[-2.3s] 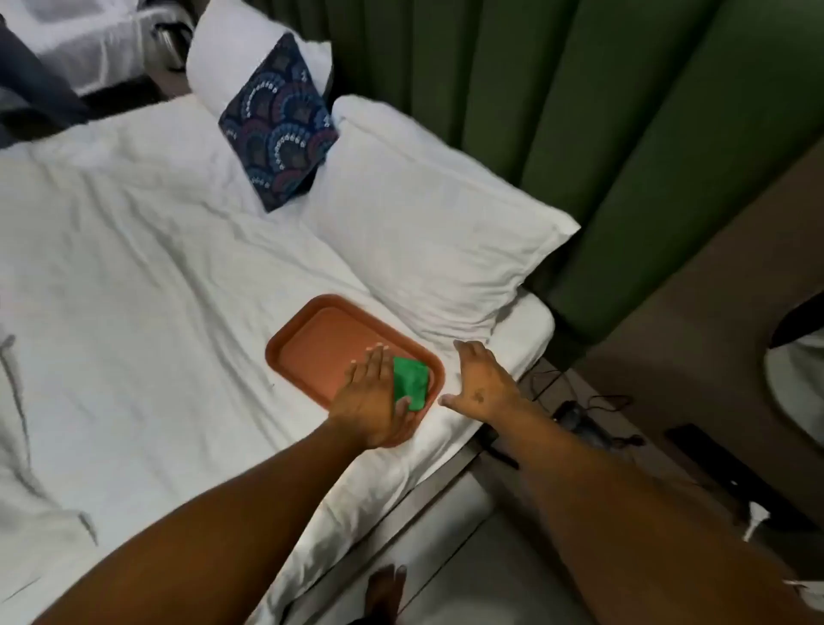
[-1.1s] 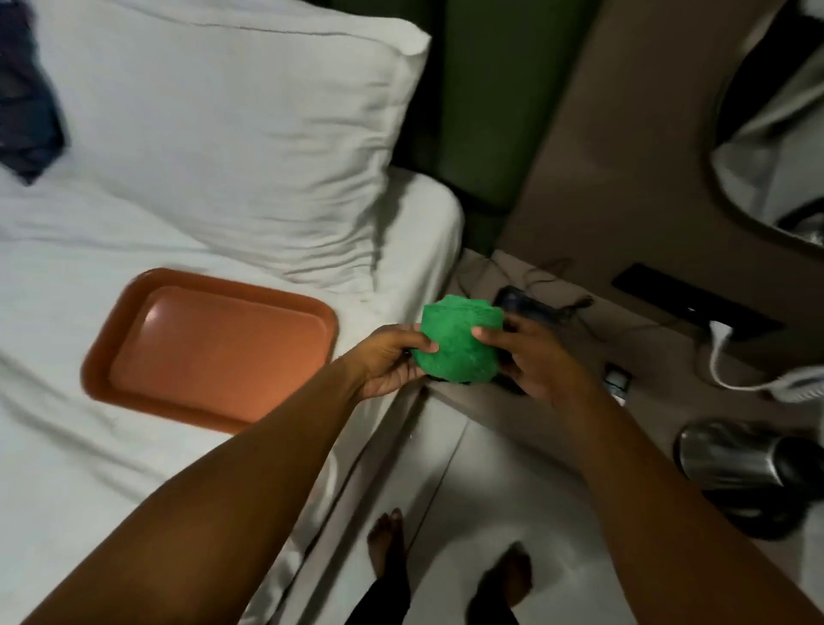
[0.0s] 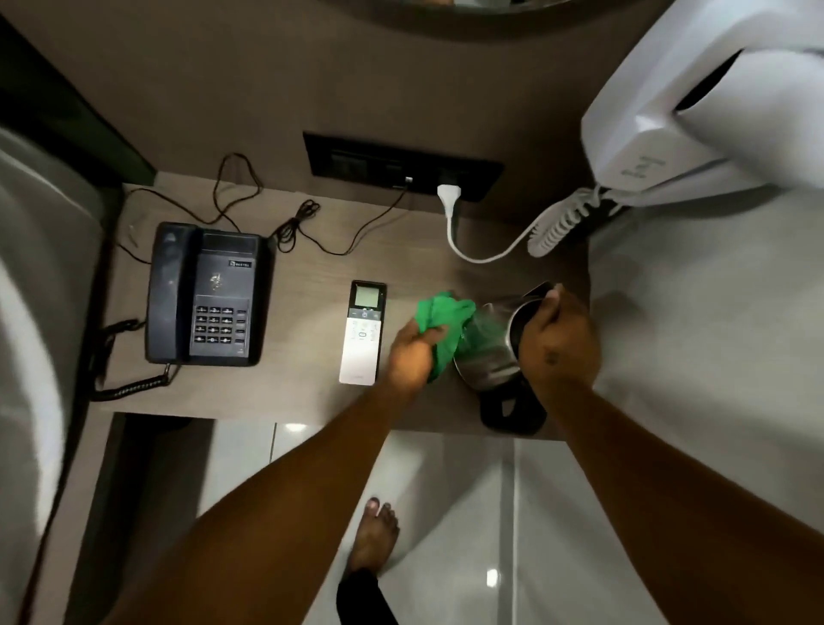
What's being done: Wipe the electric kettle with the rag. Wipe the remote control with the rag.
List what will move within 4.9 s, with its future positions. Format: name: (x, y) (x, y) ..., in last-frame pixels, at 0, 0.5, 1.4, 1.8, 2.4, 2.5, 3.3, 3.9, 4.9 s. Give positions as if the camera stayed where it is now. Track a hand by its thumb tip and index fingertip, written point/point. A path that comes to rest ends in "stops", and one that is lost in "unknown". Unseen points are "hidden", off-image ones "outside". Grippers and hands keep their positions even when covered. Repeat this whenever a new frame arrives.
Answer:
green rag: (443, 327) (473, 338) (466, 309) (490, 344) (449, 350) (416, 355) (372, 259) (365, 304) (367, 325)
left hand: (446, 325)/(449, 320) (485, 332)/(464, 311) (476, 299)/(468, 296) (502, 346)/(485, 313) (446, 358)/(438, 336) (411, 359)/(416, 340) (383, 384)/(342, 351) (371, 384)/(352, 362) (352, 384)/(349, 366)
right hand: (557, 293)/(553, 292) (557, 292)/(556, 286) (557, 294)/(556, 288) (561, 294)/(558, 288) (555, 292)/(562, 290) (529, 292)/(557, 267) (384, 276)/(383, 247) (363, 348)/(355, 322) (361, 369)/(350, 339)

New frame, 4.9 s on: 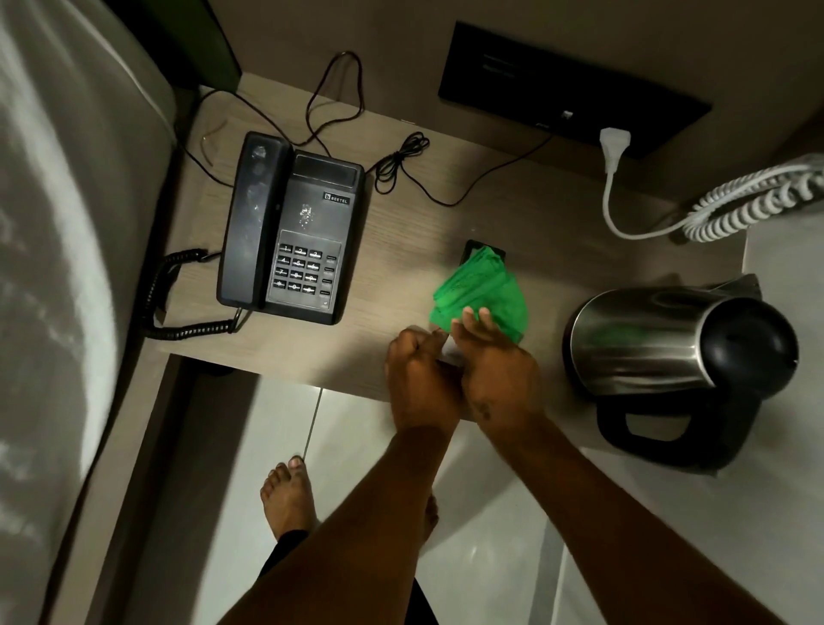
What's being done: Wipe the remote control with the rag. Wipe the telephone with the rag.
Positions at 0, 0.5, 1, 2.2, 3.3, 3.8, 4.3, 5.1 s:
green rag: (479, 296) (521, 248) (313, 150) (328, 151) (337, 205) (245, 152) (237, 225) (311, 249)
left hand: (446, 364)/(446, 342) (381, 333)/(264, 288) (338, 299)/(219, 256) (333, 306)/(228, 261) (276, 298)/(217, 273) (266, 294)/(232, 281) (245, 299)/(233, 284) (263, 296)/(232, 287)
right hand: (466, 349)/(453, 310) (530, 254)/(537, 215) (313, 197)/(303, 179) (327, 206)/(316, 181) (324, 220)/(333, 171) (271, 210)/(241, 174) (239, 277)/(220, 239) (300, 313)/(291, 280)

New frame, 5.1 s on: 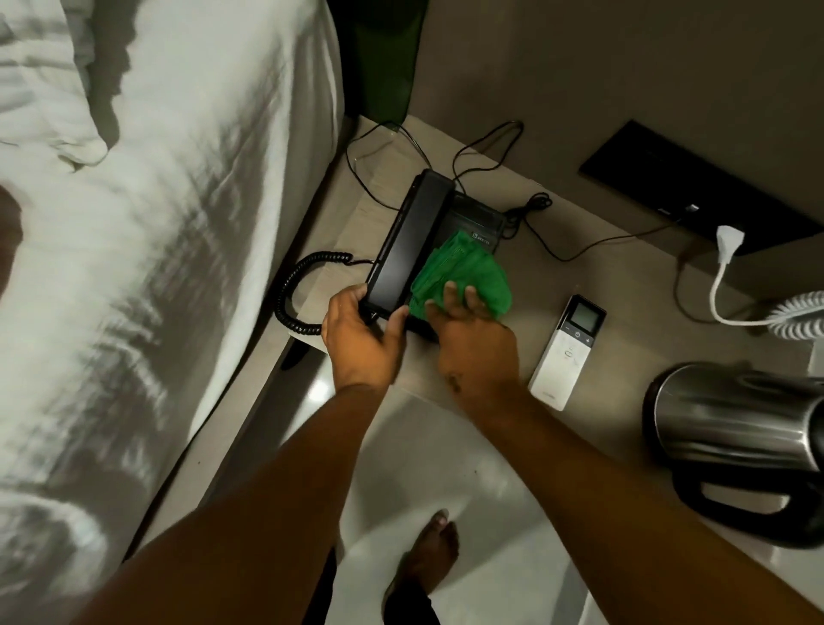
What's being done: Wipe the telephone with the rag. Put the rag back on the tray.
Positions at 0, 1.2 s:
green rag: (460, 276) outside
left hand: (405, 307)/(370, 293) outside
right hand: (439, 330)/(430, 298) outside

